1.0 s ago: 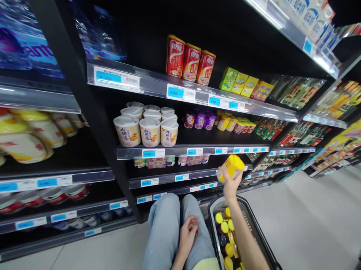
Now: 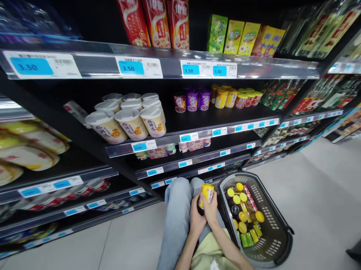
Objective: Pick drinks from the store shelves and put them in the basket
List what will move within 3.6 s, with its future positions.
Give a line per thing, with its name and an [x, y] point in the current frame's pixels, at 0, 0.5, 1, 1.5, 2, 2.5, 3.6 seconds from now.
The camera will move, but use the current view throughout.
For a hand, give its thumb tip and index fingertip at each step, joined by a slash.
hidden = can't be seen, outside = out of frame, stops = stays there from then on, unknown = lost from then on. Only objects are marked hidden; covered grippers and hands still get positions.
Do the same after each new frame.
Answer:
yellow porridge can: [206, 196] [206, 196] [202, 196] [204, 197] [201, 201] [207, 202] [208, 200]
right hand: [202, 193]/[207, 192] [210, 191]/[209, 190] [201, 195]/[206, 191] [203, 194]/[205, 194] [204, 195]/[202, 193] [212, 191]/[212, 187] [214, 190]/[214, 187]

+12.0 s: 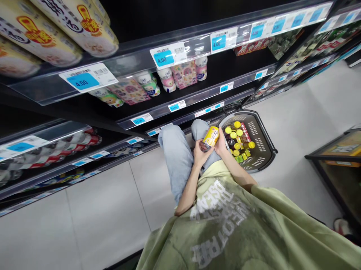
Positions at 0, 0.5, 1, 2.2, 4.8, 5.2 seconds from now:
yellow porridge can: [210, 137] [209, 138] [209, 138] [208, 142] [256, 152] [249, 152]
left hand: [214, 147]/[203, 140] [212, 148]/[203, 139] [212, 148]/[204, 138] [212, 148]/[203, 141] [212, 142]/[213, 143] [212, 142]/[213, 145]
right hand: [219, 126]/[212, 129] [217, 126]/[211, 129] [217, 126]/[210, 130] [211, 143]/[212, 134] [251, 151]/[256, 149] [243, 153]/[244, 152]

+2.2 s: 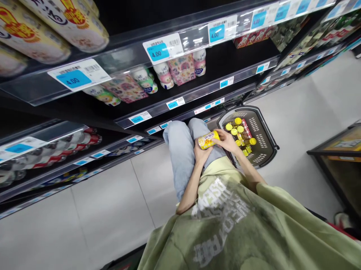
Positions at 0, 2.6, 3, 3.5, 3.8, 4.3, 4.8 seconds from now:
yellow porridge can: [208, 140] [257, 149] [250, 149] stops
left hand: [212, 146]/[203, 138] [213, 139]/[213, 141] [213, 139]/[214, 142] [206, 140]/[208, 142] [206, 139]/[207, 141] [204, 138]/[206, 141] [201, 137]/[203, 140]
right hand: [211, 141]/[212, 132] [252, 147]/[256, 145] [244, 150]/[245, 149] [228, 153]/[226, 151] unknown

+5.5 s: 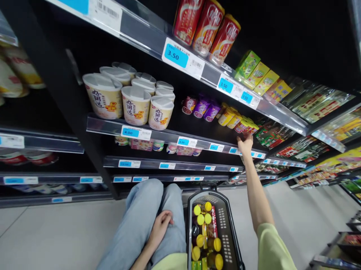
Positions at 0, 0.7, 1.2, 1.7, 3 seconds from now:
left hand: [173, 212]/[172, 216] [173, 214]/[173, 217] [173, 216]/[173, 219] [174, 214]/[173, 218] [198, 233]/[204, 237]
right hand: [239, 137]/[242, 133] [214, 162]/[214, 162] [221, 157]/[222, 154] unknown

